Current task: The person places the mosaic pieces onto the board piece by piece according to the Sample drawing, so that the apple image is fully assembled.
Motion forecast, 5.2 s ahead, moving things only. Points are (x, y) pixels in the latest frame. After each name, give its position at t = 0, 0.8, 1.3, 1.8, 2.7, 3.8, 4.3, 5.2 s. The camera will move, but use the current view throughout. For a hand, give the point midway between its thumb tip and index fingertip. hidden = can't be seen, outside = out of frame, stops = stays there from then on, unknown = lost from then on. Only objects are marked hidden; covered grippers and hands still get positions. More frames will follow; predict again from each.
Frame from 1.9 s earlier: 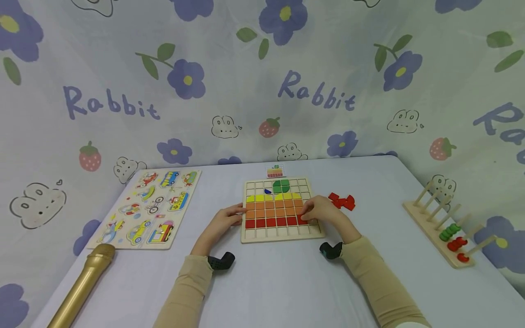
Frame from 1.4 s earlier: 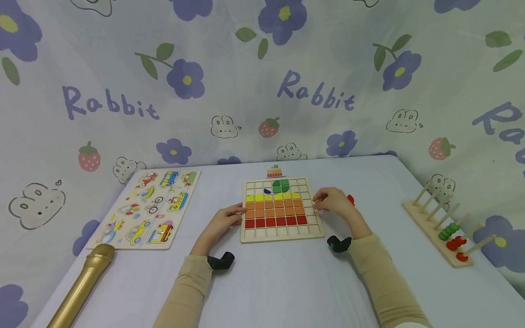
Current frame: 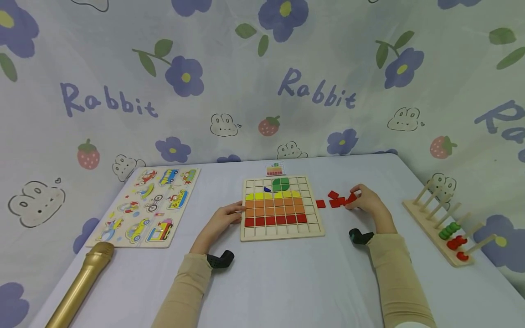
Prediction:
red quarter-circle mosaic tile: (352, 198) (291, 200) (251, 229) stops
right hand: (347, 201) (288, 201) (243, 231) (241, 232) (242, 231) (332, 200) stops

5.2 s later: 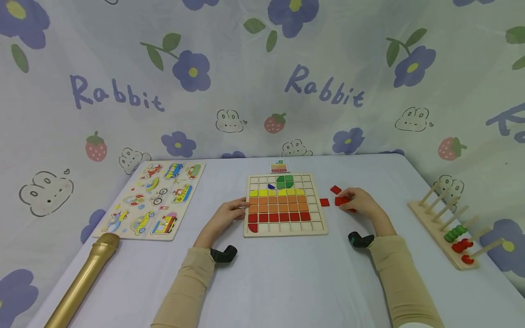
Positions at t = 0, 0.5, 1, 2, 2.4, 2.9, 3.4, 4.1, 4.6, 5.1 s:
red square mosaic tile: (340, 200) (327, 193) (278, 210) (263, 228) stops
red square mosaic tile: (352, 210) (352, 210) (352, 210) (352, 210) (352, 210) (349, 207) (346, 208) (291, 210) (275, 222) (274, 227)
right hand: (336, 203) (324, 195) (275, 208) (273, 216) (336, 202) (349, 209) (345, 209) (288, 208) (270, 226) (277, 218)

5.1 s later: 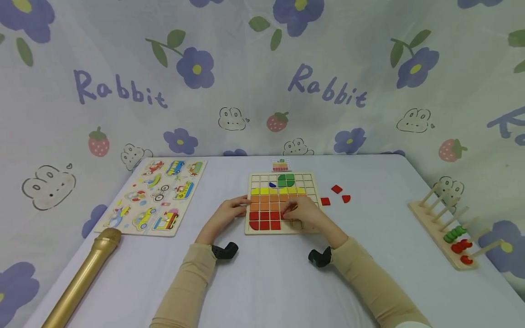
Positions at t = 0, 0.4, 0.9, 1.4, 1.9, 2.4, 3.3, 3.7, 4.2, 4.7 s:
red square mosaic tile: (326, 201) (326, 201) (325, 202) (325, 197) (291, 214) (287, 222) stops
red square mosaic tile: (336, 189) (336, 189) (336, 189) (336, 189) (336, 189) (336, 189) (336, 189) (336, 189) (333, 188) (310, 202)
right hand: (279, 217) (319, 197) (323, 203) (322, 199) (289, 213) (283, 224) (332, 186) (335, 189) (330, 188) (308, 201)

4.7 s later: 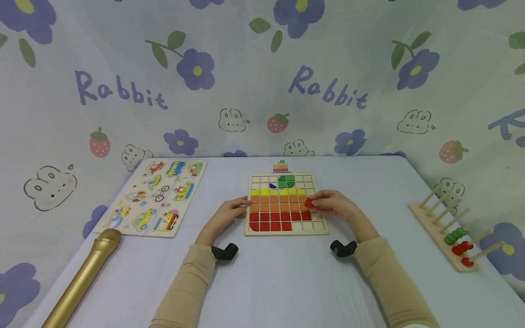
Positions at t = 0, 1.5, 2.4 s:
red square mosaic tile: (310, 203) (297, 226) (297, 226)
red quarter-circle mosaic tile: hidden (344, 200) (310, 216)
right hand: (308, 203) (341, 195) (312, 216)

